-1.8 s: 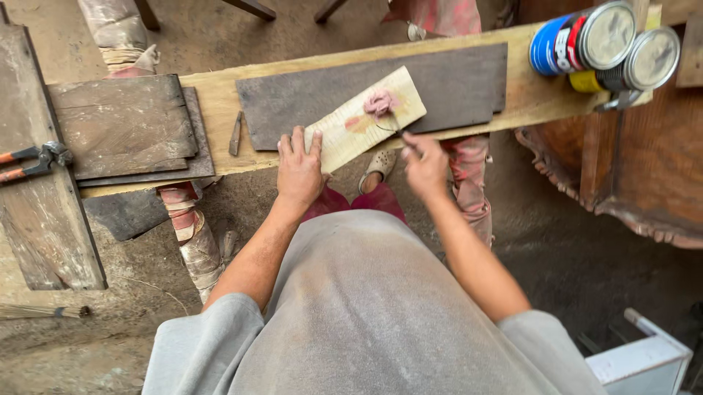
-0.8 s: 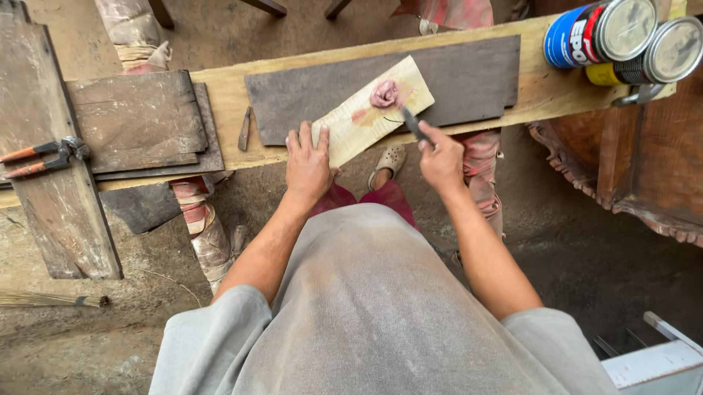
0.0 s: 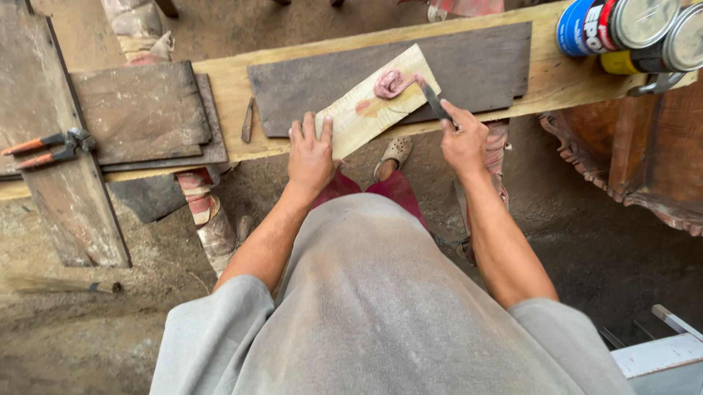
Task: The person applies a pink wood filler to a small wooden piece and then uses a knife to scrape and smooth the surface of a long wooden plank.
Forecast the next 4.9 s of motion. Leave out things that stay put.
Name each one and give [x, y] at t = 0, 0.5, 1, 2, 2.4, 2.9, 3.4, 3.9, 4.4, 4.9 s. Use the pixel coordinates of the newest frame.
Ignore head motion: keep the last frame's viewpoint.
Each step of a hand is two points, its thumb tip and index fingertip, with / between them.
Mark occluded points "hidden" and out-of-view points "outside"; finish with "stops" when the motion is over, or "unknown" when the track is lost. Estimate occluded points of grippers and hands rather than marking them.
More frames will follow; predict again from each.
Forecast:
dark metal knife: [436, 103] [381, 130] [415, 110] [426, 100] [427, 92] [432, 105] [396, 131] [418, 106] [428, 111] [425, 110]
right hand: [444, 120]/[445, 101] [391, 149]/[388, 129] [423, 126]/[422, 105] [442, 121]/[432, 102] [438, 112]/[433, 96] [447, 125]/[445, 109] [411, 147]/[409, 132] [437, 123]/[430, 112] [443, 132]/[444, 120] [437, 130]/[439, 115]

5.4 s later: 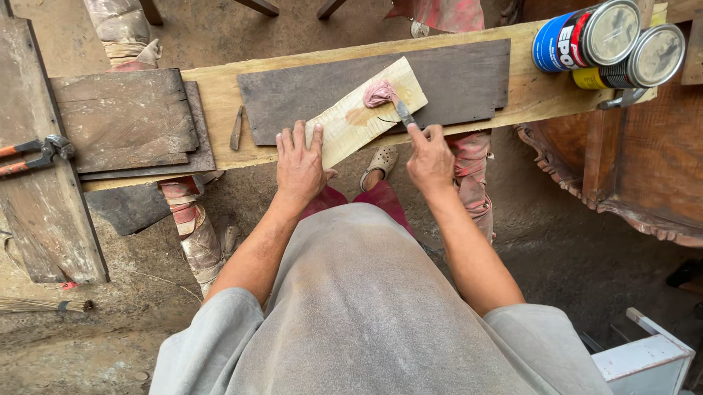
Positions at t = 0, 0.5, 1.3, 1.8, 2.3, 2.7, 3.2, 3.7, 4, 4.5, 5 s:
pale wooden mixing board with pink filler: [364, 112] [368, 108] [366, 108] [366, 106] [364, 104] [366, 105] [365, 105] [365, 109] [369, 109] [445, 95] [437, 99]
dark metal knife: [405, 116] [422, 105] [433, 126] [418, 116] [418, 122] [435, 129] [442, 123] [422, 120] [455, 127] [493, 136] [409, 137]
left hand: [332, 176]/[318, 126] [327, 175]/[318, 121] [323, 177]/[317, 125] [319, 171]/[315, 118] [322, 172]/[317, 119] [324, 175]/[318, 123] [325, 178]/[317, 121] [328, 173]/[317, 124] [332, 171]/[327, 125] [410, 148]/[405, 100] [241, 147]/[223, 130]
right hand: [416, 144]/[412, 127] [425, 139]/[423, 117] [436, 152]/[443, 130] [429, 148]/[421, 123] [426, 147]/[427, 127] [448, 155]/[446, 136] [460, 150]/[455, 130] [437, 139]/[432, 121] [471, 151]/[465, 132] [495, 154]/[498, 142] [409, 153]/[414, 134]

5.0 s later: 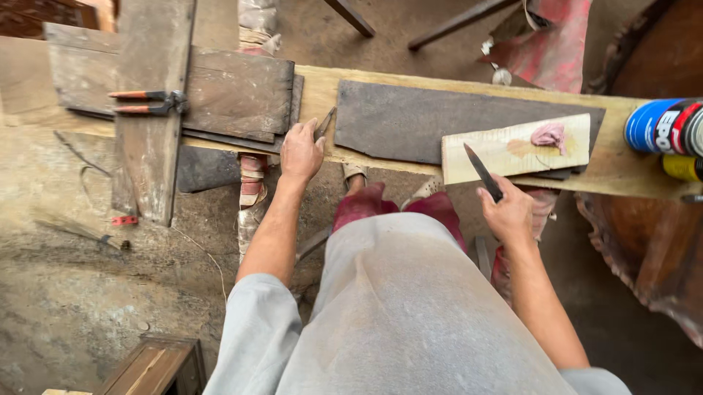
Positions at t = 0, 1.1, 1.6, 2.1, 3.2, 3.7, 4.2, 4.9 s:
dark metal knife: [483, 173] [471, 174] [566, 177] [557, 169] [527, 189] [528, 200] [583, 250] [602, 279]
small pointed wooden sliver: [324, 124] [347, 143] [351, 144] [369, 141] [479, 146] [498, 153] [519, 215] [523, 233]
left hand: [323, 138]/[313, 118] [335, 151]/[336, 147] [343, 151]/[346, 138] [366, 150]/[360, 138] [459, 159]/[455, 155] [474, 165]/[473, 160] [491, 215]/[491, 203] [491, 227]/[495, 217]
right hand: [479, 188]/[490, 172] [471, 190]/[478, 177] [569, 198]/[575, 182] [568, 195]/[565, 175] [521, 213]/[538, 197] [522, 224]/[529, 205] [573, 276]/[587, 256] [591, 302]/[597, 284]

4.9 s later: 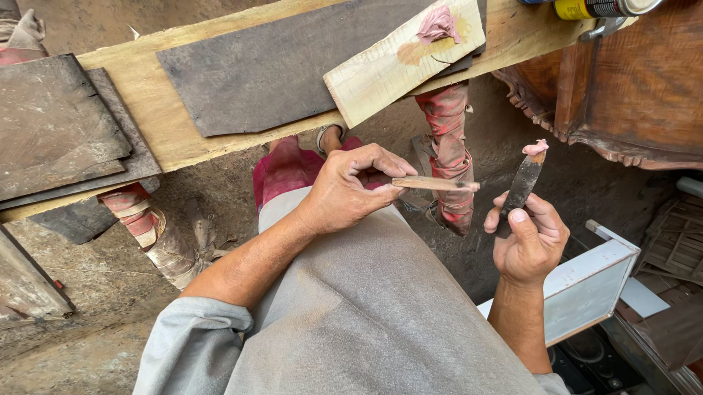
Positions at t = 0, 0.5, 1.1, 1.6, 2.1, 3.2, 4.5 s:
dark metal knife: [523, 187] [461, 173] [459, 156] [456, 153] [437, 160] [440, 156] [419, 164]
small pointed wooden sliver: [434, 183] [412, 147] [405, 131] [400, 130] [399, 128] [402, 117] [401, 118]
left hand: [400, 189]/[400, 177] [385, 165]/[378, 157] [384, 154]/[370, 152] [378, 146]/[369, 145] [379, 147]/[372, 148] [381, 137]/[373, 133] [379, 134]/[371, 128]
right hand: [519, 213]/[520, 194] [467, 197]/[468, 178] [459, 184]/[471, 165] [458, 180]/[469, 162] [444, 184]/[447, 164] [445, 181]/[457, 160] [430, 196]/[430, 173]

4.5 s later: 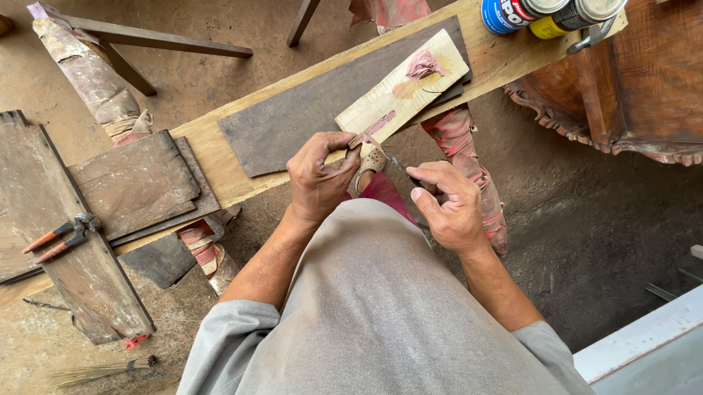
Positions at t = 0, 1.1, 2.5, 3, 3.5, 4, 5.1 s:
dark metal knife: [400, 166] [404, 166] [398, 173] [405, 179] [418, 157] [420, 154] [465, 85]
small pointed wooden sliver: [372, 128] [367, 129] [374, 136] [369, 133] [373, 130] [374, 128] [326, 149]
left hand: [358, 143]/[350, 138] [354, 140]/[348, 134] [359, 147]/[355, 143] [356, 144]/[352, 141] [360, 140]/[354, 137] [358, 140]/[351, 137] [316, 162]/[312, 160]
right hand: [415, 191]/[411, 171] [419, 190]/[417, 166] [416, 200]/[411, 178] [419, 193]/[408, 177] [430, 183]/[429, 161] [433, 176]/[426, 159] [472, 98]/[471, 94]

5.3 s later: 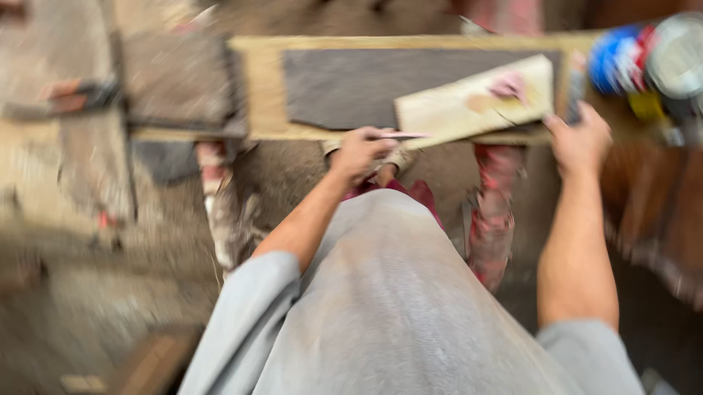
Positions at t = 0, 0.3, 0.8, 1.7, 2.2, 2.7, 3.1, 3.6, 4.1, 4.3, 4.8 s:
pale wooden mixing board with pink filler: [476, 102] [478, 105] [369, 97] [54, 48] [55, 51] [55, 51] [55, 51] [55, 51] hidden hidden hidden
dark metal knife: [576, 92] [578, 86] [479, 103] [159, 43] [156, 44] [103, 31] [150, 55] [150, 55] hidden hidden hidden
small pointed wooden sliver: [403, 135] [420, 130] [313, 112] outside [78, 123] [95, 115] [68, 108] [255, 120] [313, 126] stops
left hand: [392, 142]/[391, 139] [412, 135]/[405, 133] [307, 125]/[302, 119] outside [73, 141]/[70, 138] [92, 122]/[68, 91] [70, 119]/[63, 118] [246, 126]/[242, 117] [304, 127]/[297, 119] [305, 124]/[299, 118] [321, 128]/[295, 117]
right hand: [553, 120]/[573, 107] [549, 107]/[556, 102] [459, 114]/[463, 101] [148, 61]/[159, 54] [152, 62]/[152, 49] [113, 50]/[117, 51] [143, 45]/[128, 31] [378, 112]/[378, 62] [394, 134]/[381, 57] [393, 135]/[380, 58] [394, 137]/[377, 62]

